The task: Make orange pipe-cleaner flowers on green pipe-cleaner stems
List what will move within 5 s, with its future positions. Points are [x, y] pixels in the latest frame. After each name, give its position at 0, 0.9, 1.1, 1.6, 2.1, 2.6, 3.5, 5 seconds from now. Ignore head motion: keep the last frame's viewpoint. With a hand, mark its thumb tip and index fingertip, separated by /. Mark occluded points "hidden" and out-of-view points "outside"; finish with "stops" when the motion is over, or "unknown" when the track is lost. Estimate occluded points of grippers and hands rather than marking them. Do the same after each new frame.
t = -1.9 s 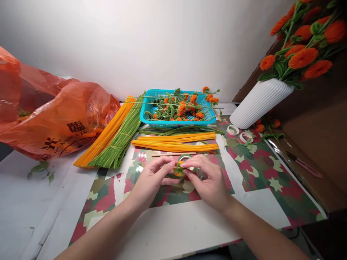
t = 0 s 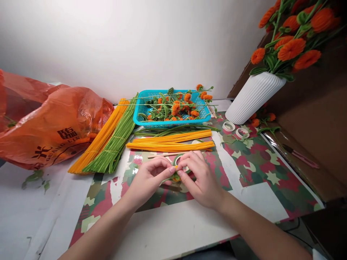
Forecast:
orange pipe-cleaner flower head: [176, 172] [175, 165] [176, 167] [176, 166] [174, 169] [175, 170] [175, 166] [174, 164]
left hand: [176, 167]/[174, 173] [176, 169]/[177, 162] [175, 172]/[178, 164] [175, 163]/[175, 161] [174, 163]/[174, 161] [179, 171]/[178, 165] [176, 166]/[171, 165] [175, 166]/[173, 159]
right hand: [181, 171]/[179, 175] [180, 167]/[180, 171] [181, 166]/[180, 171] [180, 167]/[179, 170] [180, 169]/[178, 168] [181, 167]/[181, 172] [181, 169]/[180, 169] [175, 170]/[174, 164]

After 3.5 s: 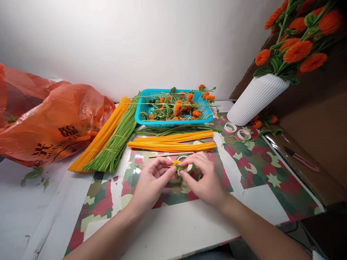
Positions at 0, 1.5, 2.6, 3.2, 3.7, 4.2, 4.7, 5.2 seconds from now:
orange pipe-cleaner flower head: [177, 166] [176, 164] [175, 165] [178, 169] [175, 166] [178, 170] [15, 103] hidden
left hand: [178, 166]/[173, 165] [177, 167]/[174, 160] [175, 170]/[175, 161] [173, 173]/[177, 170] [175, 170]/[177, 160] [180, 171]/[178, 170] [28, 102]/[17, 103] [40, 112]/[34, 107]
right hand: [183, 170]/[182, 170] [177, 170]/[176, 164] [183, 175]/[182, 169] [188, 171]/[179, 170] [184, 168]/[178, 165] [181, 167]/[184, 166] [184, 161]/[181, 161] [185, 165]/[192, 174]

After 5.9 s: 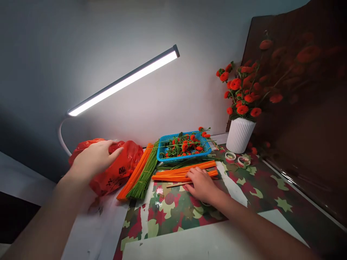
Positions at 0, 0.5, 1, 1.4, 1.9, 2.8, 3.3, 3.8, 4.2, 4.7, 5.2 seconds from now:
thick bunch of orange pipe cleaners: [184, 178] [186, 175] [182, 169] [183, 164] [176, 176] [151, 174] [172, 165] [183, 168] [180, 165] stops
thin bunch of orange pipe cleaners: [184, 170] [184, 170] [184, 170] [184, 170] [184, 170] [187, 171] [191, 148] [220, 133] [190, 156] [170, 168] [164, 159]
left hand: [125, 148]/[122, 148] [165, 162]/[162, 166] [163, 171]/[161, 161] [176, 161]/[176, 159] [171, 152]/[171, 155] [141, 145]/[141, 148] [148, 154]/[154, 157] [172, 168]/[174, 166] [181, 162]/[174, 157] [143, 153]/[140, 166] [140, 146]/[142, 152]
right hand: [186, 184]/[186, 181] [180, 177]/[180, 174] [184, 171]/[185, 171] [182, 166]/[183, 163] [170, 173]/[171, 172] [187, 175]/[182, 173] [194, 151]/[190, 152] [211, 133]/[225, 142] [189, 157]/[193, 162] [184, 172]/[184, 176] [182, 165]/[188, 171]

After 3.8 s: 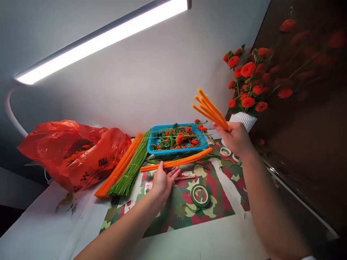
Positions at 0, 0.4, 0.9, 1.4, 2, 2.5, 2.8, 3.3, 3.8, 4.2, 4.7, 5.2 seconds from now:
thin bunch of orange pipe cleaners: [224, 126] [187, 149] [161, 162] [155, 151] [168, 170] [175, 159] [191, 138] [180, 168] stops
single orange pipe cleaner: hidden hidden hidden hidden hidden [163, 157] [149, 146] [143, 139] [168, 154] [166, 169] [139, 164] [159, 153]
single orange pipe cleaner: hidden hidden hidden hidden hidden [168, 148] [152, 146] [147, 140] [172, 154] [171, 169] [220, 139] [176, 155]
left hand: [164, 162]/[166, 160] [176, 157]/[167, 150] [130, 142]/[125, 159] [126, 134]/[128, 141] [176, 160]/[174, 166] [173, 155]/[171, 162] [156, 141]/[159, 148] [148, 138]/[152, 144] [170, 157]/[168, 165] [173, 155]/[170, 157] [136, 141]/[139, 132] [157, 157]/[164, 153]
right hand: [213, 126]/[227, 136] [185, 150]/[188, 157] [177, 166]/[177, 171] [176, 159]/[182, 166] [171, 152]/[169, 153] [172, 153]/[171, 151] [187, 136]/[186, 137] [182, 168]/[179, 169] [179, 141]/[178, 142] [168, 153]/[168, 152] [216, 118]/[210, 114] [176, 155]/[176, 163]

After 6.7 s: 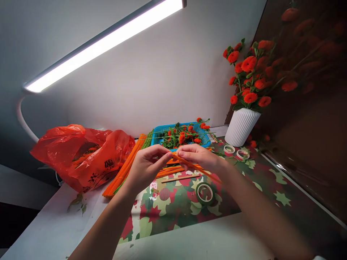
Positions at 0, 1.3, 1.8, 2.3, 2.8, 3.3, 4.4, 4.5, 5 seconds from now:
single orange pipe cleaner: [149, 165] [130, 176] [137, 177] [158, 163] [139, 168] [140, 173] [138, 183] [138, 170] [135, 168]
single orange pipe cleaner: [200, 169] [201, 167] [207, 162] [224, 150] [219, 158] [204, 164] [218, 148] [203, 156] [205, 174]
left hand: [174, 155]/[173, 159] [173, 161]/[172, 166] [176, 163]/[173, 166] [178, 161]/[173, 160] [178, 161]/[176, 166] [179, 166]/[180, 166] [176, 159]/[173, 165] [176, 162]/[176, 165] [178, 172]/[181, 172]
right hand: [177, 153]/[179, 162] [178, 158]/[179, 164] [176, 164]/[180, 166] [180, 158]/[179, 163] [181, 160]/[183, 165] [182, 167]/[185, 169] [180, 157]/[181, 163] [181, 156]/[182, 164] [185, 176]/[188, 179]

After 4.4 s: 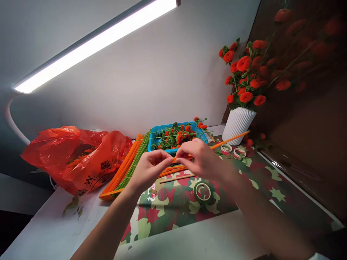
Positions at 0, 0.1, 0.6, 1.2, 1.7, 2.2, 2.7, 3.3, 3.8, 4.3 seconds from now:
single orange pipe cleaner: [136, 184] [135, 171] [132, 169] [140, 183] [139, 186] [140, 191] [139, 192] [134, 187] [139, 195] [137, 198]
single orange pipe cleaner: [215, 147] [200, 155] [202, 173] [189, 179] [187, 179] [186, 178] [231, 178] [222, 175] [242, 172] [233, 160]
left hand: [173, 159]/[171, 165] [174, 162]/[173, 165] [176, 172]/[179, 172] [178, 180]/[178, 185] [175, 180]/[178, 185] [172, 185]/[176, 192] [171, 187]/[173, 193] [175, 174]/[177, 180] [181, 171]/[179, 179] [191, 185]/[187, 195]
right hand: [177, 157]/[179, 163] [179, 156]/[180, 164] [182, 176]/[185, 178] [186, 182]/[191, 184] [185, 183]/[190, 184] [186, 186]/[194, 187] [188, 181]/[192, 186] [185, 177]/[186, 182] [190, 174]/[197, 177] [200, 181]/[203, 186]

